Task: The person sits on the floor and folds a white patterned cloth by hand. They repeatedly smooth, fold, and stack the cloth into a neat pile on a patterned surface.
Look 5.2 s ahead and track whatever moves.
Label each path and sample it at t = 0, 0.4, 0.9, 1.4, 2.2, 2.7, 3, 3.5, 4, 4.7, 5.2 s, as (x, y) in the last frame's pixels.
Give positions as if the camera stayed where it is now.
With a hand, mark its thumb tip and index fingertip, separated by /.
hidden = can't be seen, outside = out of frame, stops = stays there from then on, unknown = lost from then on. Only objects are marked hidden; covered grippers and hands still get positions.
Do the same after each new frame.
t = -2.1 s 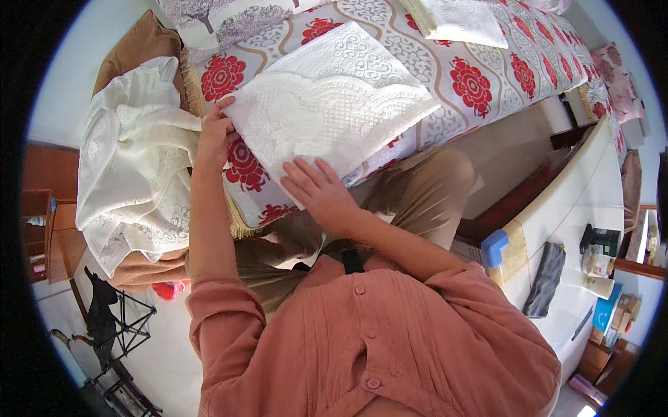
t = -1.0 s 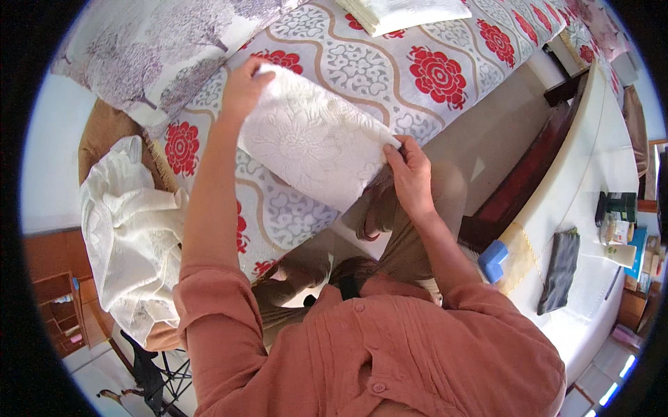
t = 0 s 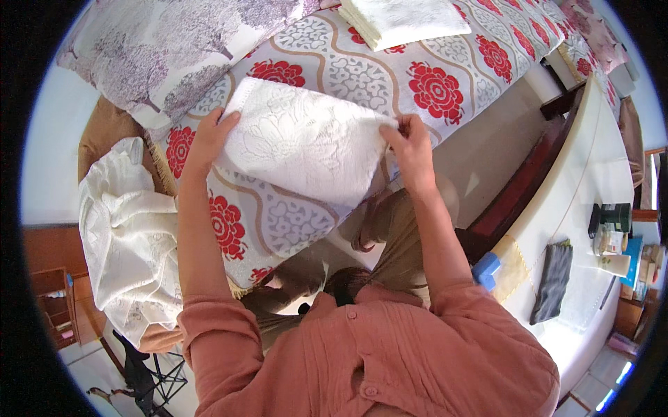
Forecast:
white lace cloth: (305, 141) (304, 149) outside (405, 14) (403, 54) (408, 46) (418, 43) (406, 41) (399, 53) stops
white lace cloth: (130, 229) (130, 229) (130, 229) (130, 229) (130, 229) (130, 229) (130, 229) (130, 229) (130, 229) (140, 261) (193, 273)
stack of folded white cloths: (404, 19) (404, 19) (404, 19) (393, 27) (395, 59) hidden hidden hidden (377, 70) stops
left hand: (238, 117)/(234, 119) (230, 148)/(231, 151) outside (376, 30)/(369, 29) (361, 72)/(320, 55) (395, 57)/(374, 33) (389, 56)/(368, 32) (400, 81)/(388, 53) (345, 163)/(333, 132) (194, 270)/(175, 265) (186, 345)/(171, 336)
right hand: (384, 130)/(393, 125) (358, 173)/(360, 155) outside (454, 19)/(457, 17) (460, 46)/(470, 37) (420, 28)/(417, 16) (467, 49)/(471, 53) (402, 56)/(400, 36) (420, 51)/(420, 32) (238, 253)/(214, 231) (308, 228)/(283, 223)

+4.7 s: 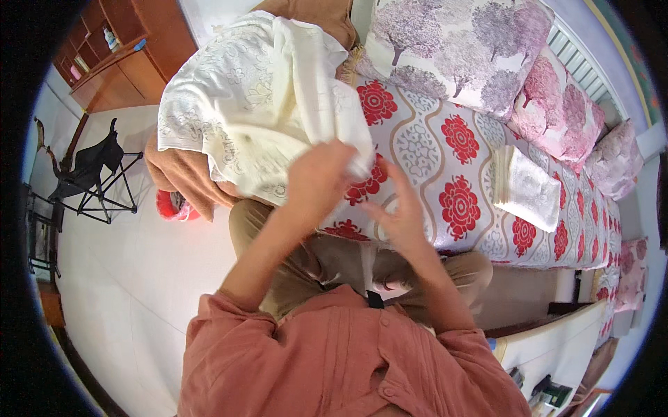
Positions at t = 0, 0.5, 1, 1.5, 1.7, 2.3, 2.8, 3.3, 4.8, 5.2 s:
white lace cloth: (287, 109) (351, 172) (391, 143) (473, 53) (458, 183) (393, 205) (399, 184) (403, 178) (406, 190) (402, 178)
left hand: (344, 170)/(347, 151) (249, 203)/(257, 181) (283, 96)/(291, 74) outside (215, 179)/(221, 157) (236, 254)/(238, 246) (348, 247)/(359, 249) (376, 242)/(386, 226) (327, 278)/(341, 268) (287, 231)/(277, 209)
right hand: (381, 197)/(391, 169) (474, 226)/(477, 211) (518, 154)/(515, 145) (650, 199)/(655, 189) (573, 273)/(576, 268) (491, 300)/(489, 295) (396, 265)/(395, 256) (399, 250)/(395, 237) (505, 204)/(513, 196) (454, 217)/(459, 210)

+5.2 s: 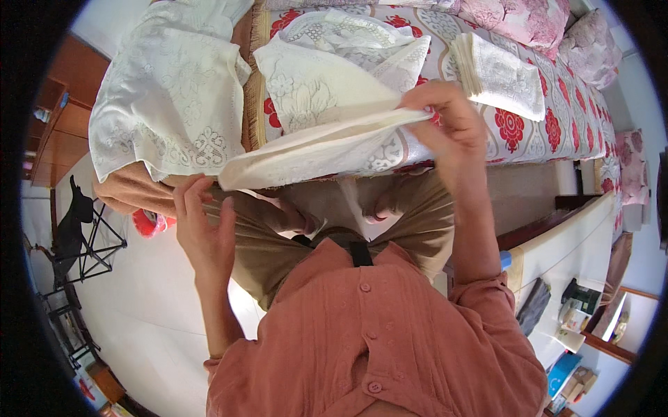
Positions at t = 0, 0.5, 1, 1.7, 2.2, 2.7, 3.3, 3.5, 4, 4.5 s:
white lace cloth: (334, 94) (336, 93) (265, 157) (255, 164) (228, 173) outside (322, 92) (326, 93) stops
left hand: (231, 202)/(210, 184) (289, 212)/(286, 201) (169, 294)/(167, 284) (185, 281)/(188, 276) (129, 286)/(127, 281) unknown
right hand: (410, 119)/(412, 108) (337, 161)/(331, 135) (311, 131)/(294, 126) (246, 105)/(241, 106) (347, 76)/(342, 64) unknown

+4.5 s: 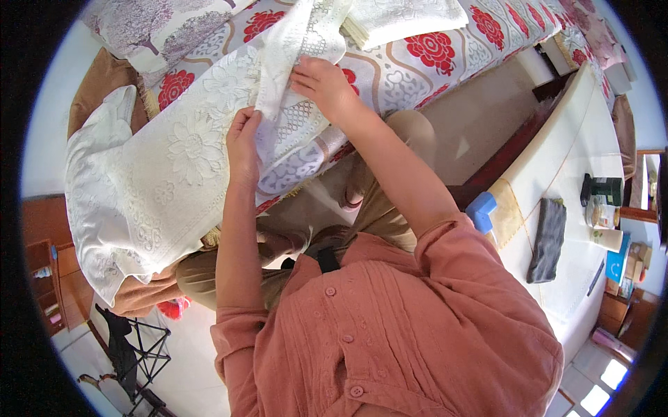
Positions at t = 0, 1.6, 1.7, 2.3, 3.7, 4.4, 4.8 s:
white lace cloth: (409, 16) (443, 10) (429, 7) (435, 3) stops
white lace cloth: (219, 136) (240, 110) (234, 115) (228, 124) (231, 121) (225, 123) (228, 128)
stack of folded white cloths: (398, 22) (433, 17) (420, 14) (426, 12) stops
left hand: (256, 113)/(262, 110) (290, 142)/(284, 120) (289, 142)/(283, 121) (294, 144)/(296, 126) (300, 135)/(293, 127) (285, 128)/(283, 121) (301, 134)/(299, 126)
right hand: (303, 59)/(303, 62) (463, 14)/(482, 14) (449, 8)/(465, 4) (341, 15)/outside (346, 20)/(348, 20) (314, 70)/(312, 73) (323, 80)/(325, 77)

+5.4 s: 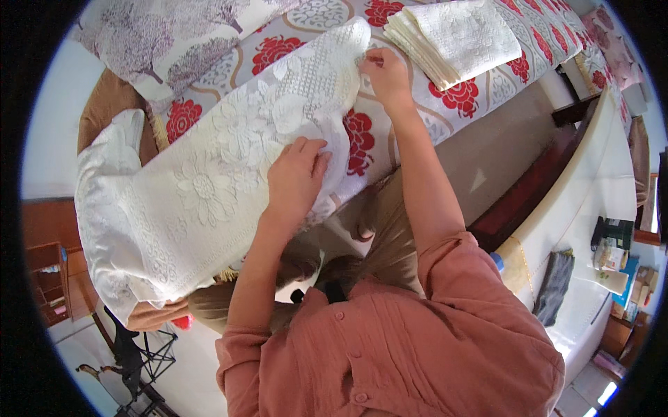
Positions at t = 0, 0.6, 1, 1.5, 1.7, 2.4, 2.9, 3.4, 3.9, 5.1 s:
white lace cloth: (240, 162) (289, 143) (294, 131) (249, 126) (252, 125) (253, 126) (256, 145) (249, 162) (251, 164) (239, 181)
left hand: (324, 155)/(320, 143) (347, 30)/(342, 24) (343, 22)/(338, 11) (339, 87)/(336, 78) (342, 81)/(339, 75) (350, 95)/(347, 85) (325, 184)/(324, 171) (324, 192)/(325, 176) (325, 189)/(329, 172) (158, 235)/(138, 228)
right hand: (359, 65)/(367, 58) (368, 31)/(377, 27) (374, 50)/(385, 37) (359, 51)/(357, 40) (364, 44)/(359, 36) (369, 46)/(366, 36) (353, 60)/(351, 50) (364, 55)/(363, 48) (372, 34)/(365, 17) (303, 88)/(300, 63)

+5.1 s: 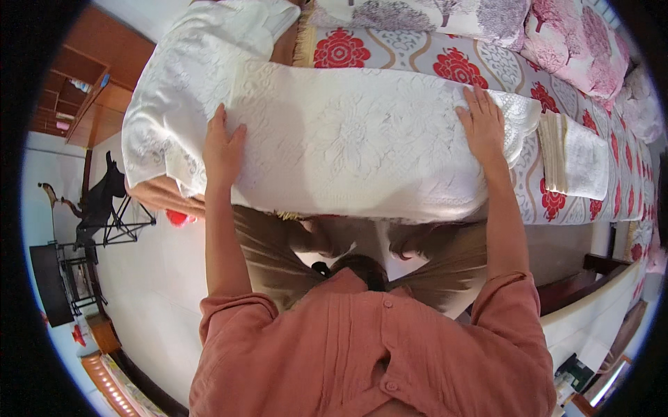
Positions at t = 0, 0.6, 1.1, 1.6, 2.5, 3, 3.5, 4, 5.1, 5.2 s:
white lace cloth: (365, 141) (354, 142) (351, 145) (348, 144) (343, 146) (342, 145) (342, 145) (361, 134) (350, 167) (368, 164)
left hand: (242, 126)/(225, 104) (223, 178)/(218, 154) (229, 191)/(229, 183) (234, 190)/(231, 181) (227, 187)/(230, 189) (223, 187)/(226, 192) (230, 199)/(228, 196) (230, 206)/(225, 191) (170, 101)/(183, 83) (198, 75)/(213, 62)
right hand: (461, 110)/(470, 89) (410, 200)/(425, 170) (408, 214)/(417, 186) (409, 214)/(417, 187) (408, 215)/(416, 187) (410, 215)/(417, 187) (272, 197)/(260, 163) (242, 154)/(237, 121) (228, 265)/(216, 253) (261, 247)/(252, 231)

